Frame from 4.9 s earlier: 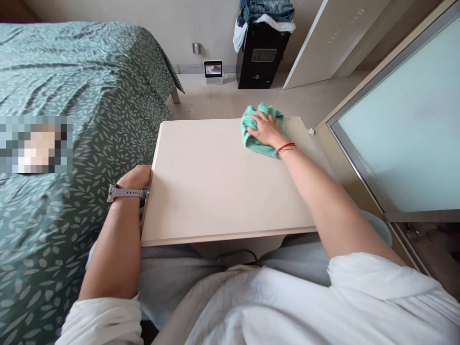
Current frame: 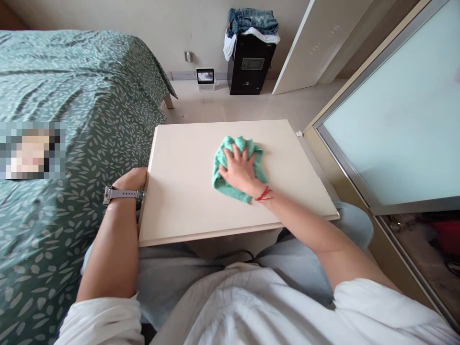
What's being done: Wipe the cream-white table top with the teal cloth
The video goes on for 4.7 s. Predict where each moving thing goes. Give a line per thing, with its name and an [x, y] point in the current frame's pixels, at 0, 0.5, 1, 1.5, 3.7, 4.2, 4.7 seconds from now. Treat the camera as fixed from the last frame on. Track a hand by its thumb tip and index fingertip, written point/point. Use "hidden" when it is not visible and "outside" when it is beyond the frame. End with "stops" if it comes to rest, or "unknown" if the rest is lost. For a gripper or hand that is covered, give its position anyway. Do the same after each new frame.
teal cleaning cloth: [238, 169] [172, 188] [218, 175] [299, 172] [235, 198] [163, 211] [249, 207]
right hand: [221, 165]/[223, 151] [158, 198]/[146, 182] [205, 182]/[194, 166] [284, 164]/[286, 153] [214, 196]/[217, 177] [134, 232]/[137, 203] [226, 215]/[223, 193]

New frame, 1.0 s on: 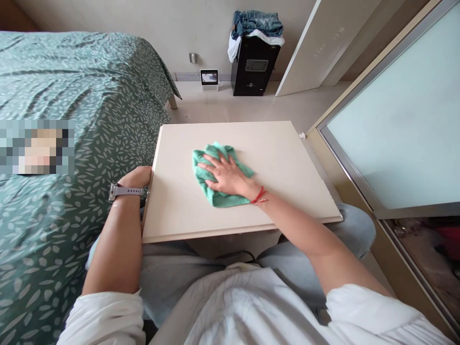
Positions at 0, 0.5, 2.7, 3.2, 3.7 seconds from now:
teal cleaning cloth: [220, 174] [301, 173] [236, 197] [166, 209] [251, 207]
right hand: [208, 182]/[197, 165] [286, 165]/[288, 154] [216, 195]/[219, 177] [137, 229]/[141, 200] [228, 215]/[225, 193]

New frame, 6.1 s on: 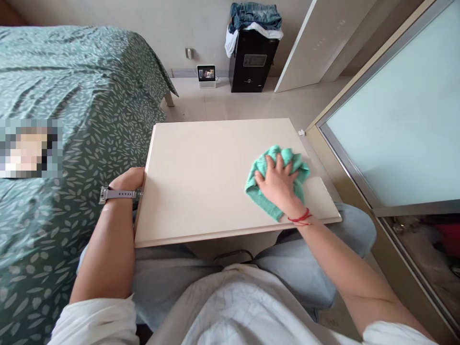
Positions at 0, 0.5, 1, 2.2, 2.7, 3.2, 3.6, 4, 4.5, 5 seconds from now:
teal cleaning cloth: [277, 180] [168, 197] [194, 181] [196, 171] [185, 168] [286, 157] [281, 159] [204, 164] [171, 161] [276, 140]
right hand: [256, 170]/[263, 158] [147, 205]/[144, 183] [176, 189]/[169, 170] [175, 178]/[173, 159] [168, 175]/[157, 160] [269, 152]/[269, 139] [263, 147]/[270, 141] [186, 163]/[188, 147] [151, 167]/[145, 151] [258, 135]/[260, 124]

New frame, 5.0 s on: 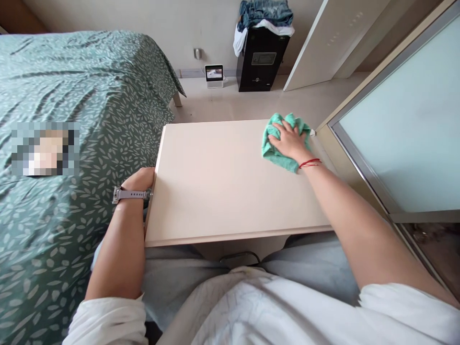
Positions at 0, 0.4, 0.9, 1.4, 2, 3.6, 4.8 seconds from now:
teal cleaning cloth: [286, 141] [296, 141] [224, 159] [174, 150] [285, 129] [187, 160] [279, 150]
right hand: [268, 135]/[270, 124] [282, 133]/[287, 127] [204, 161]/[201, 144] [157, 155]/[153, 143] [271, 121]/[274, 115] [174, 170]/[163, 154] [261, 142]/[268, 134]

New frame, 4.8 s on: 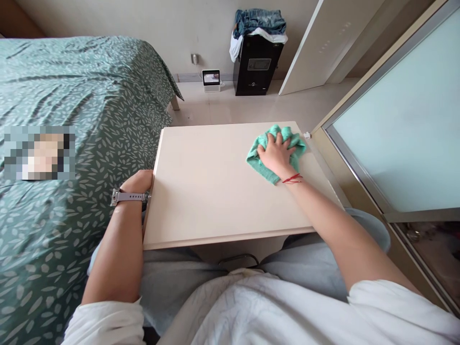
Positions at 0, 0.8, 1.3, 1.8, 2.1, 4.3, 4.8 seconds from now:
teal cleaning cloth: [276, 152] [174, 168] [227, 152] [301, 157] [290, 162] [269, 167] [178, 180]
right hand: [258, 145]/[265, 136] [155, 181]/[147, 162] [208, 160]/[205, 142] [287, 147]/[294, 139] [271, 153]/[279, 145] [249, 160]/[255, 149] [158, 188]/[155, 168]

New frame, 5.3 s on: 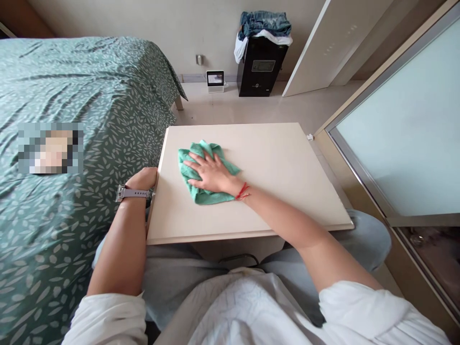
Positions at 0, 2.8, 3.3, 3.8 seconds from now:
teal cleaning cloth: [207, 172] [308, 179] [217, 188] [183, 204]
right hand: [191, 181]/[183, 163] [290, 166]/[298, 158] [195, 186]/[200, 166] [164, 217]/[156, 195]

